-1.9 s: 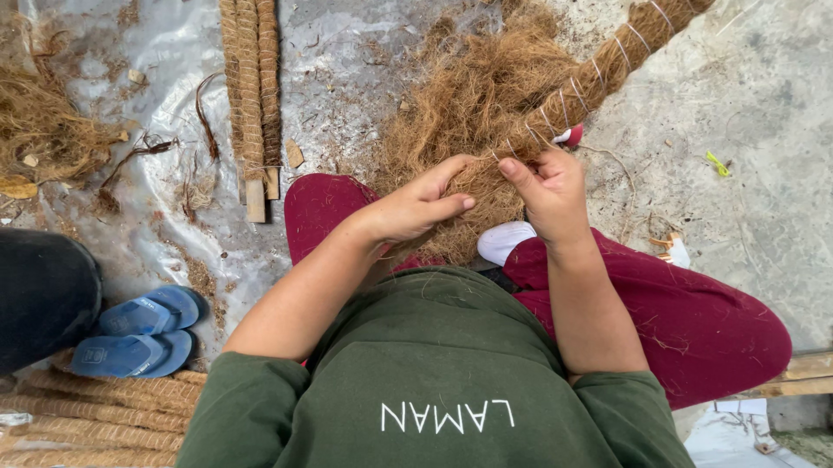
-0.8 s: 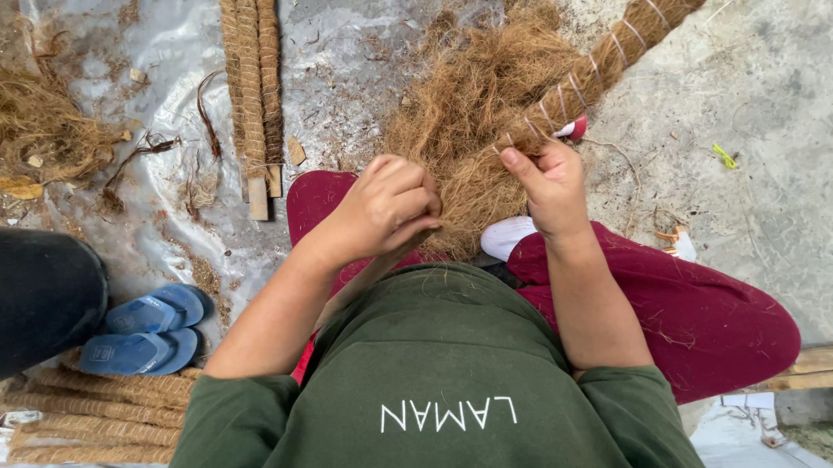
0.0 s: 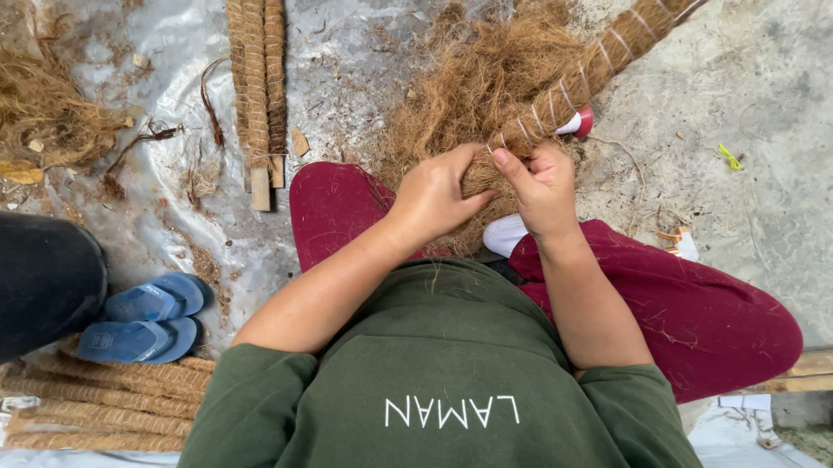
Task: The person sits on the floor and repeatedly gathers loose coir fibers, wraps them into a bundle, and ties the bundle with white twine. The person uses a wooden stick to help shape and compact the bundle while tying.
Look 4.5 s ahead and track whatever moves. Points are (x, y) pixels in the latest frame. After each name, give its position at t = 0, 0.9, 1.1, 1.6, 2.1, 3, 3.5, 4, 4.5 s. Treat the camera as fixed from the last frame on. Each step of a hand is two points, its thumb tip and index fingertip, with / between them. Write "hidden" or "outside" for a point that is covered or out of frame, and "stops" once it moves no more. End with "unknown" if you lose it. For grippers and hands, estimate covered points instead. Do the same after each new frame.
coir-wrapped wooden stick: (534, 122) (492, 120) (485, 119) (517, 123) (557, 140) (514, 117) (509, 112) (532, 131) (507, 119)
white twine strand: (491, 149) (472, 156) (467, 156) (478, 165) (514, 177) (489, 147) (487, 141) (485, 170) (483, 148)
left hand: (498, 200)/(479, 144) (462, 174)/(439, 172) (453, 170)/(438, 167) (463, 180)/(464, 193) (487, 169)/(499, 221) (478, 173)/(475, 166) (473, 157)/(484, 154) (473, 166)/(491, 197) (468, 175)/(464, 163)
right hand: (500, 157)/(497, 155) (474, 180)/(498, 191) (477, 179)/(493, 200) (491, 174)/(486, 163) (525, 182)/(512, 158) (501, 156)/(504, 167) (494, 161)/(498, 180) (488, 173)/(493, 148) (488, 154)/(505, 162)

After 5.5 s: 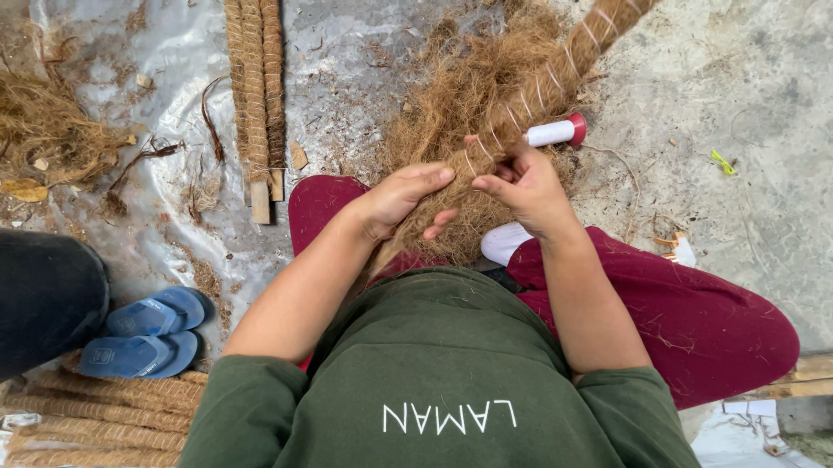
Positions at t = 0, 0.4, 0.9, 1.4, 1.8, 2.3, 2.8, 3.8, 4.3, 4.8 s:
coir-wrapped wooden stick: (501, 134) (520, 138) (467, 124) (467, 128) (496, 143) (499, 138) (455, 131) (507, 136) (472, 141) (494, 160)
white twine strand: (471, 168) (474, 174) (472, 151) (461, 159) (469, 178) (465, 169) (458, 159) (469, 169) (458, 163) (467, 198)
left hand: (449, 171)/(464, 191) (466, 181)/(477, 193) (447, 166)/(438, 148) (446, 165)/(445, 158) (448, 167)/(463, 206) (463, 193)/(455, 172) (437, 160)/(447, 162) (466, 192)/(468, 185) (444, 166)/(457, 184) (452, 182)/(469, 224)
right hand: (477, 181)/(482, 142) (481, 179)/(492, 146) (508, 141)/(502, 143) (471, 173)/(471, 191) (476, 188)/(471, 149) (471, 174)/(479, 149) (479, 174)/(493, 196) (474, 173)/(491, 163) (473, 175)/(485, 199) (468, 200)/(466, 172)

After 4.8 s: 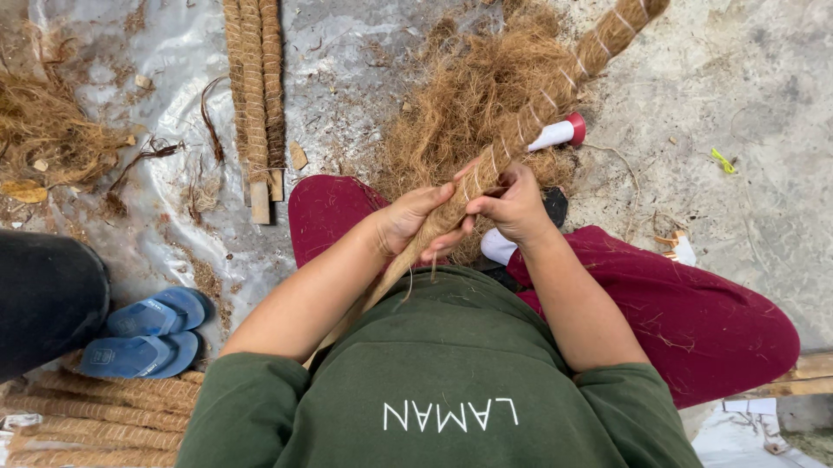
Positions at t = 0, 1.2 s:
coir-wrapped wooden stick: (495, 159) (457, 136)
white twine strand: (467, 196) (450, 160)
left hand: (453, 180)/(469, 223) (443, 166)/(447, 166)
right hand: (468, 198)/(466, 171) (462, 174)/(469, 184)

